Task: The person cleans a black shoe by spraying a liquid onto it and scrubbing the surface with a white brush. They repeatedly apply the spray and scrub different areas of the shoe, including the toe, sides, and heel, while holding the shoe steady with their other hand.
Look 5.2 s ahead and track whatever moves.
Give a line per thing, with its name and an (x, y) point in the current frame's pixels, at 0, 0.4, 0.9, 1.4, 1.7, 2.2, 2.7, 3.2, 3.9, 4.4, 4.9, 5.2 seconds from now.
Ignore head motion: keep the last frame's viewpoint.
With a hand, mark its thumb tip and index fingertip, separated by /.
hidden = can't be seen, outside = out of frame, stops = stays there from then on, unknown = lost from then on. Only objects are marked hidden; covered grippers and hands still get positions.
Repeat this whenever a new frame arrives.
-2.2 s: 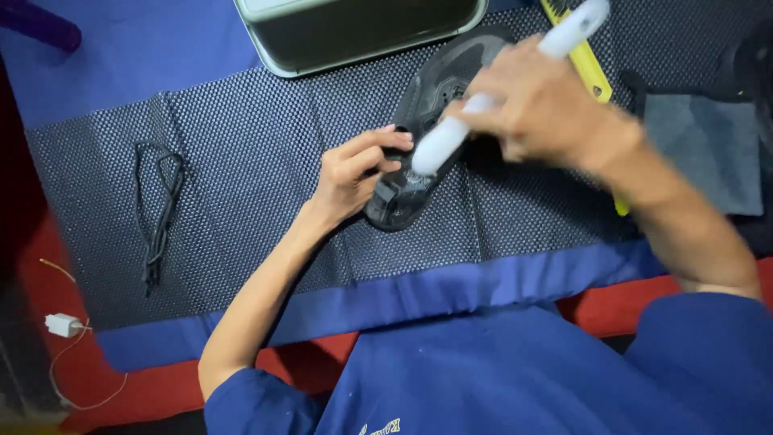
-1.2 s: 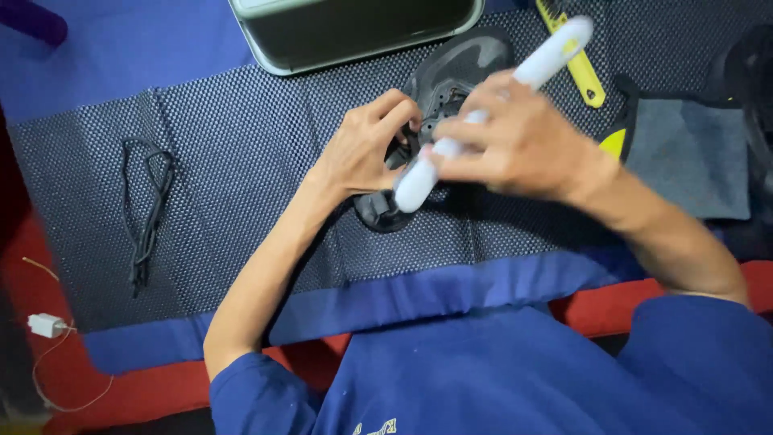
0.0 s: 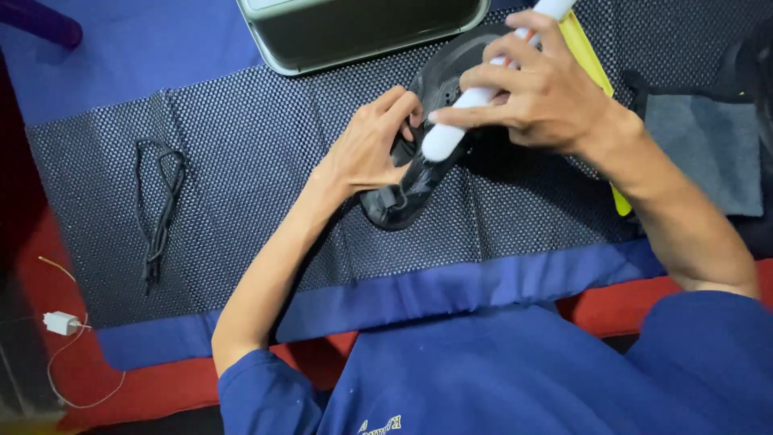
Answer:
white brush: (505, 65) (488, 99) (483, 95) (493, 80) (490, 92) (482, 107) (487, 100) (500, 89) (511, 50) (507, 57) (504, 82) (499, 81)
left hand: (427, 152)/(415, 125) (429, 152)/(414, 125) (425, 152)/(413, 128) (423, 152)/(416, 127) (426, 150)/(413, 127) (431, 153)/(415, 128) (426, 157)/(414, 128) (423, 153)/(416, 128) (423, 152)/(415, 131) (429, 152)/(415, 131) (420, 171)/(418, 131) (424, 176)/(418, 129)
right hand: (477, 105)/(430, 126) (446, 135)/(417, 156) (450, 132)/(417, 151) (455, 124)/(423, 145) (442, 131)/(423, 145) (444, 138)/(428, 155) (442, 136)/(417, 155) (462, 124)/(430, 143) (469, 98)/(441, 116) (477, 88)/(441, 110) (462, 116)/(436, 137) (466, 115)/(433, 144)

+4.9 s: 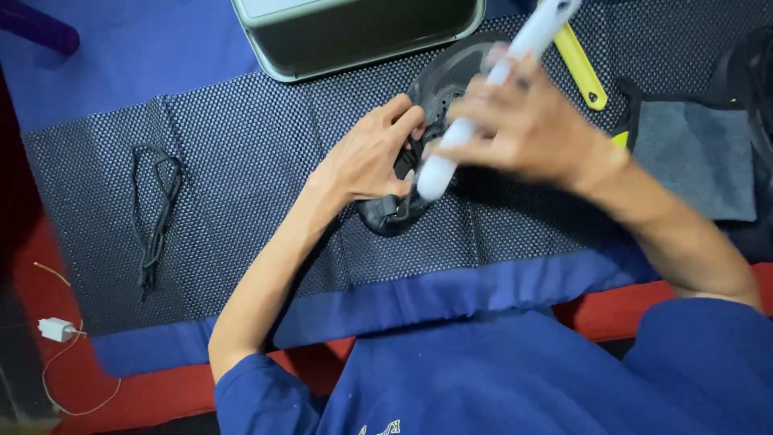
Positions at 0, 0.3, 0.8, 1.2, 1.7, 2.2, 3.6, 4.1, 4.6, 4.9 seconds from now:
white brush: (498, 92) (493, 90) (492, 93) (475, 136) (486, 134) (538, 62) hidden hidden hidden (453, 153)
left hand: (417, 179)/(414, 139) (420, 184)/(414, 138) (430, 182)/(416, 140) (422, 173)/(411, 139) (422, 178)/(413, 141) (403, 171)/(420, 131) (383, 176)/(376, 191) (382, 172)/(375, 189) (375, 163)/(375, 180) (376, 162)/(372, 181)
right hand: (457, 125)/(432, 145) (461, 124)/(429, 153) (447, 133)/(424, 154) (426, 172)/(416, 190) (437, 171)/(410, 183) (497, 81)/(448, 92) unknown

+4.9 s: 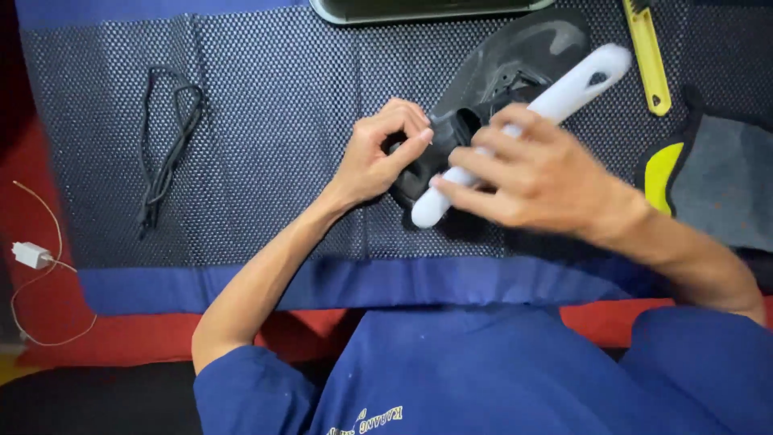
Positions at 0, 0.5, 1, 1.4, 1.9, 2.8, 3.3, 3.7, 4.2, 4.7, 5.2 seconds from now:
white brush: (522, 135) (532, 125) (519, 132) (555, 112) (565, 121) (583, 87) (561, 100) (527, 149) (546, 132) (564, 117) (568, 92)
left hand: (429, 130)/(419, 150) (427, 133)/(430, 148) (425, 128)/(421, 146) (421, 130)/(420, 148) (422, 128)/(430, 141) (420, 130)/(422, 150) (420, 131)/(445, 140) (419, 128)/(454, 133) stops
right hand: (466, 154)/(449, 170) (464, 158)/(457, 170) (463, 165)/(453, 174) (473, 146)/(472, 162) (479, 148)/(483, 162) (484, 143)/(479, 157) (480, 148)/(470, 164) (473, 162)/(474, 176) (482, 156)/(477, 166) (494, 144)/(484, 157) (494, 136)/(473, 155)

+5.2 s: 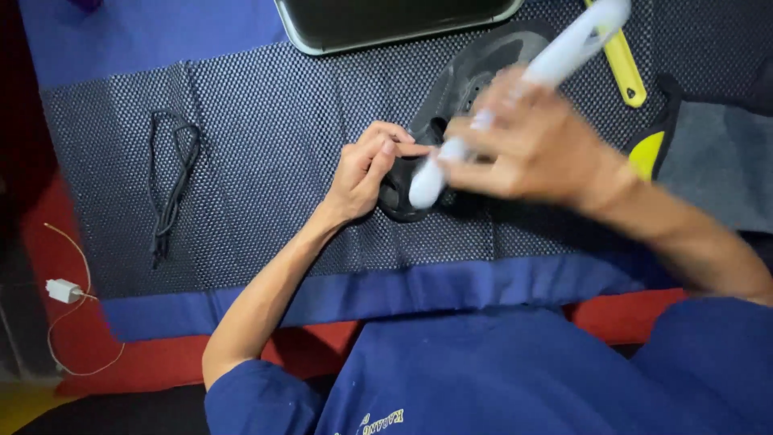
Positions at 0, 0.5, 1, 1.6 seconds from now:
white brush: (519, 99) (491, 103) (493, 93) (482, 148)
left hand: (390, 146)/(427, 145) (389, 146)/(423, 146) (392, 150)/(414, 158) (409, 155)/(416, 162)
right hand: (458, 147)/(440, 167) (440, 146)/(422, 169) (430, 145)/(430, 160) (441, 181)/(437, 190)

